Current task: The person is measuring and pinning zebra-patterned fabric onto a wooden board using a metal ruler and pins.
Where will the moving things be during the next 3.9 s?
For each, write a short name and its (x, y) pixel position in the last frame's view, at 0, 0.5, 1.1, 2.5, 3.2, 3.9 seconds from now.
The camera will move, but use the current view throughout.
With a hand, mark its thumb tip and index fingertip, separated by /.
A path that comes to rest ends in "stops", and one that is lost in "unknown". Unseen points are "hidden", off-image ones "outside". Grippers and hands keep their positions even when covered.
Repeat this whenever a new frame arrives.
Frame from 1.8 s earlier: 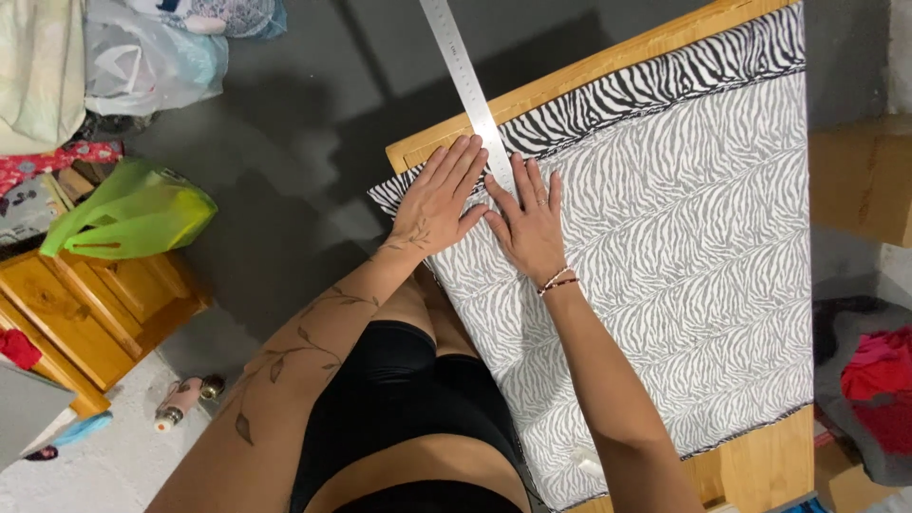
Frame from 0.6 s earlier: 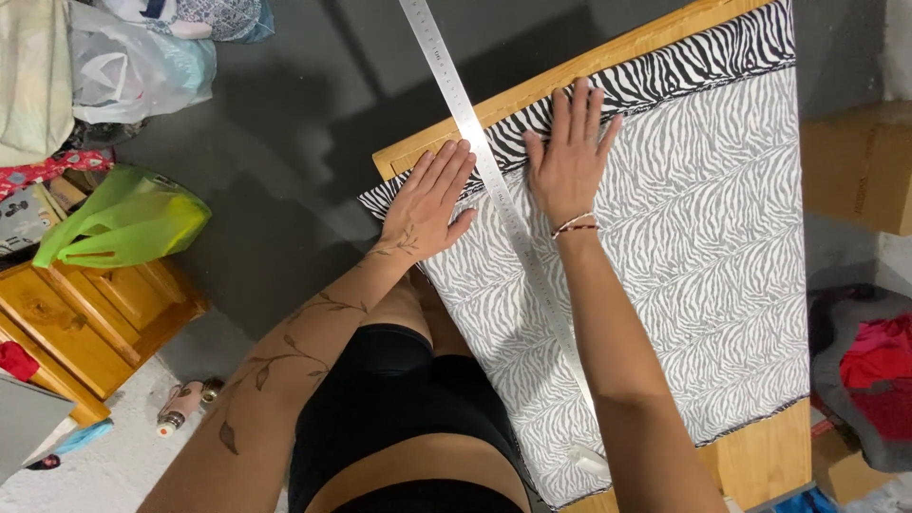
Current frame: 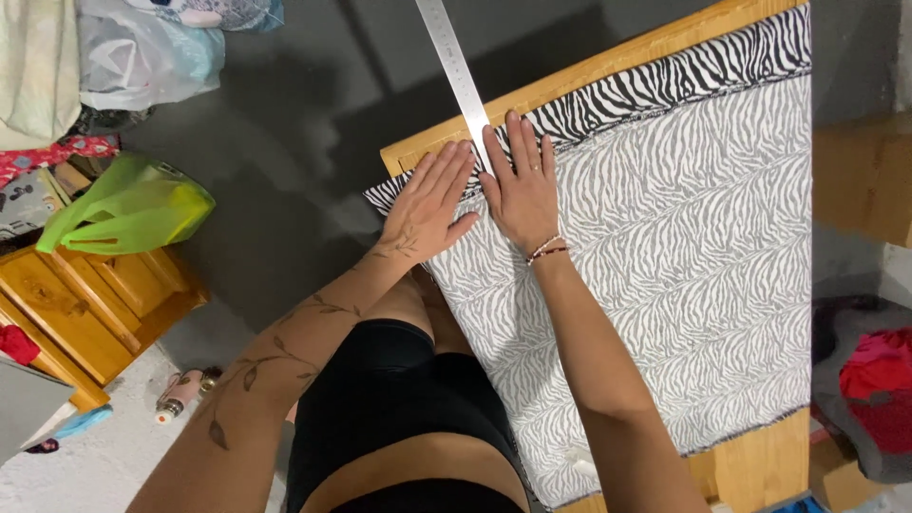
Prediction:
left hand: (481, 212)/(477, 156) (438, 226)/(433, 175) (384, 179)/(340, 151) (476, 206)/(498, 167) (484, 219)/(508, 176) (490, 221)/(513, 182)
right hand: (476, 173)/(482, 128) (477, 170)/(482, 125) (481, 172)/(487, 126) (486, 177)/(491, 134) (565, 375)/(581, 374) (657, 403)/(668, 409)

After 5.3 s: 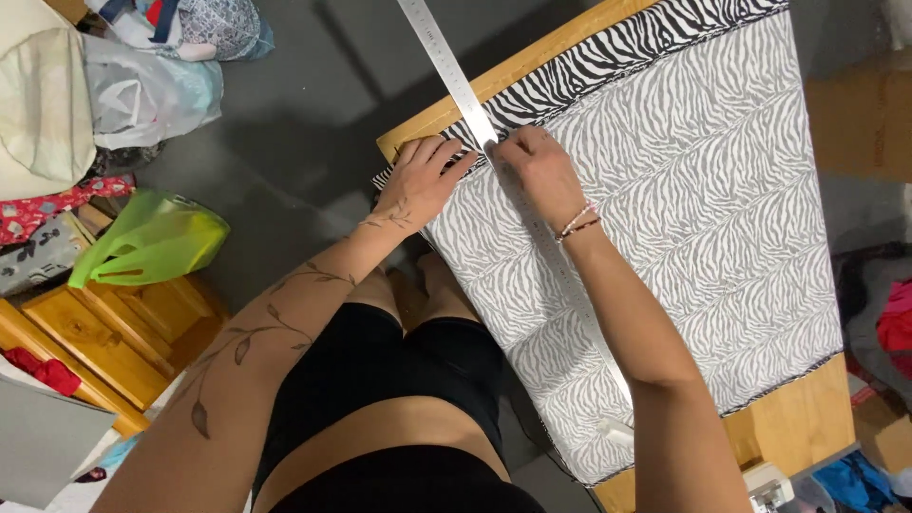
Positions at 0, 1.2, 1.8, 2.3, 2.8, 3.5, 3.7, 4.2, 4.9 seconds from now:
zebra-patterned fabric: (648, 221) (645, 215) (650, 216) (650, 219) (651, 222) (660, 255) (657, 269) (654, 276) (661, 258)
long metal ruler: (504, 174) (504, 174) (504, 174) (504, 174) (505, 174) (526, 204) (529, 211) (538, 228) (558, 250)
left hand: (457, 161)/(473, 157) (465, 195)/(477, 170) (464, 197)/(477, 173) (474, 202)/(486, 170) (471, 205)/(483, 171) (507, 225)/(520, 178) (517, 264)/(543, 219) (521, 321)/(555, 299) (518, 298)/(553, 298)
right hand: (504, 155)/(499, 154) (486, 154)/(491, 156) (482, 157)/(491, 156) (476, 159)/(484, 149) (489, 158)/(482, 131) (580, 291)/(603, 276) (583, 305)/(607, 293) (566, 314)/(603, 305) (630, 389)/(664, 420)

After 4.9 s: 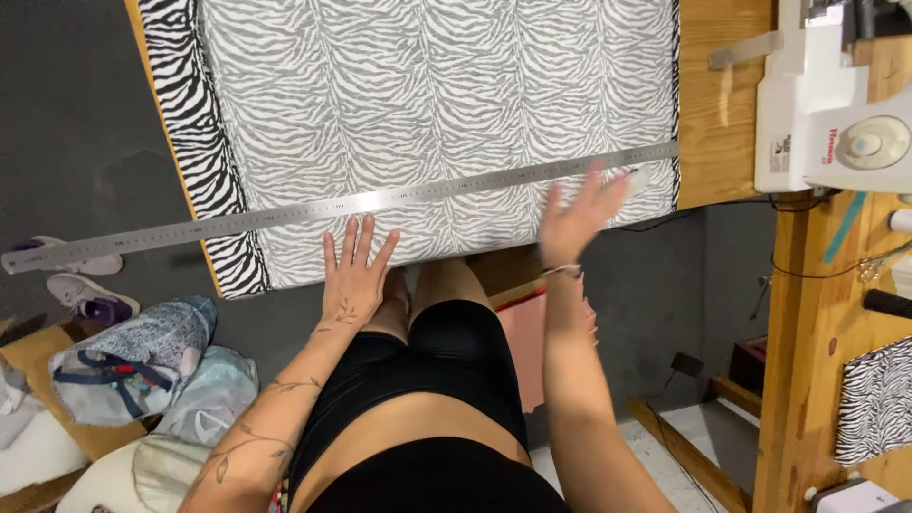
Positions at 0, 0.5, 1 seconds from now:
small white thread snips: (631, 182) (634, 115) (615, 81)
left hand: (389, 262)/(398, 232) (406, 258)/(395, 225) (435, 227)/(416, 185)
right hand: (552, 179)/(596, 163) (620, 133)/(671, 99) (608, 88)/(633, 63)

